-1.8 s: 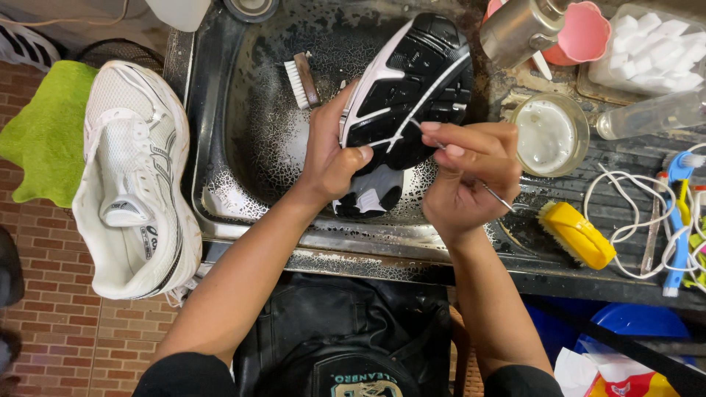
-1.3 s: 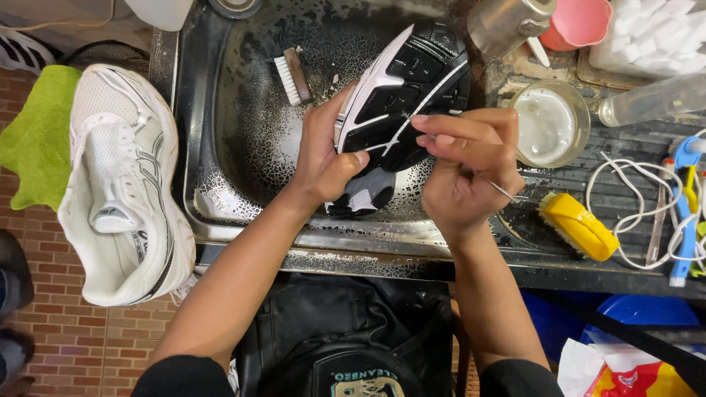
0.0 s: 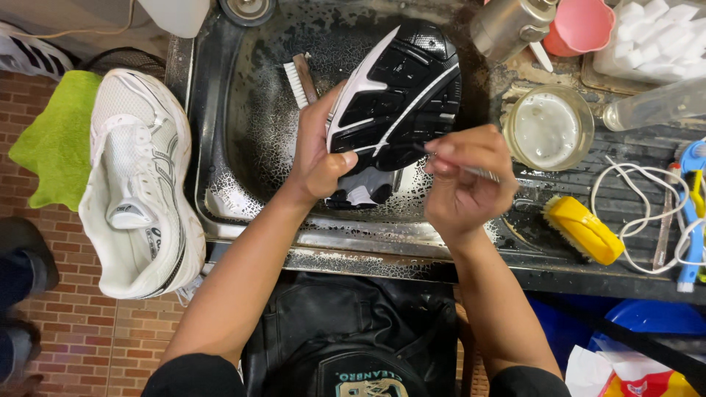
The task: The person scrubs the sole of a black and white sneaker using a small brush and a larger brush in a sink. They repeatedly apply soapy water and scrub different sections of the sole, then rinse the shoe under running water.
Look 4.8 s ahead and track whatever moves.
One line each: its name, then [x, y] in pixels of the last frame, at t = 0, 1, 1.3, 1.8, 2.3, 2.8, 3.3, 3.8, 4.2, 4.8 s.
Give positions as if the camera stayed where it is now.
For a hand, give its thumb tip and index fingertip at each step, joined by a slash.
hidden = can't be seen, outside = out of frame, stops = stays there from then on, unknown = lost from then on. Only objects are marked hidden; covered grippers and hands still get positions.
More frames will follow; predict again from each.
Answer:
black-soled white sneaker: [388, 112] [377, 106] [384, 108] [358, 96] [350, 99] [334, 94] [342, 94] [319, 93] [310, 83] [313, 96]
thin metal pick tool: [469, 169] [412, 198] [413, 200] [464, 202] [450, 158] [435, 111] [418, 108] [398, 181] [408, 173] [408, 173]
small black toothbrush-style brush: hidden hidden hidden [396, 154] [396, 154] [396, 154] [396, 154] [396, 154] [427, 154] [565, 165]
left hand: [362, 163]/[386, 100] [352, 146]/[368, 104] [346, 158]/[375, 103] [332, 150]/[348, 79] [323, 132]/[332, 66] [291, 108]/[313, 83] [286, 107]/[304, 89] [276, 103]/[280, 61] [271, 103]/[281, 63] [302, 84]/[302, 71]
right hand: [445, 164]/[444, 159] [390, 178]/[367, 162] [390, 174]/[366, 162] [468, 185]/[434, 168] [453, 146]/[421, 122] [445, 120]/[420, 112] [425, 120]/[435, 87] [401, 172]/[425, 172] [450, 151]/[453, 159] [577, 166]/[576, 170]

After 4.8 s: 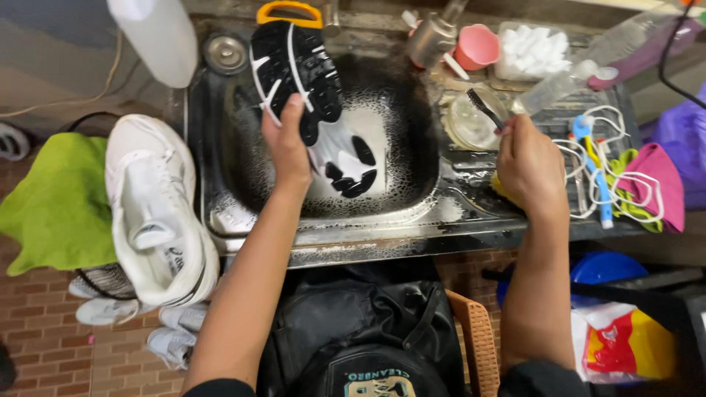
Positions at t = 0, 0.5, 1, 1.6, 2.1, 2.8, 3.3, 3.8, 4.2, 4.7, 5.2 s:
black-soled white sneaker: [309, 108] [312, 111] [301, 112] [294, 105] [294, 106] [313, 113] [333, 116] [335, 119] [340, 113] [341, 115] [351, 116]
small black toothbrush-style brush: [491, 114] [339, 101] [310, 98] [315, 101] [317, 100] [339, 88] [367, 82] [361, 82] [347, 101] [376, 93] [402, 88]
left hand: [301, 99]/[297, 92] [310, 108]/[291, 89] [310, 108]/[289, 91] [295, 98]/[285, 91] [290, 105]/[284, 95] [310, 109]/[309, 103] [324, 122]/[282, 96] [324, 138]/[334, 111] [332, 145]/[339, 129] [343, 154]/[349, 121] [370, 155]/[349, 135]
right hand: [505, 137]/[506, 142] [356, 118]/[343, 105] [345, 118]/[330, 98] [349, 140]/[335, 125] [348, 142]/[336, 131] [355, 120]/[346, 115] [370, 93]/[373, 104] [362, 95]/[363, 99] [346, 124]/[349, 124] [358, 110]/[359, 108] [377, 99]/[377, 110]

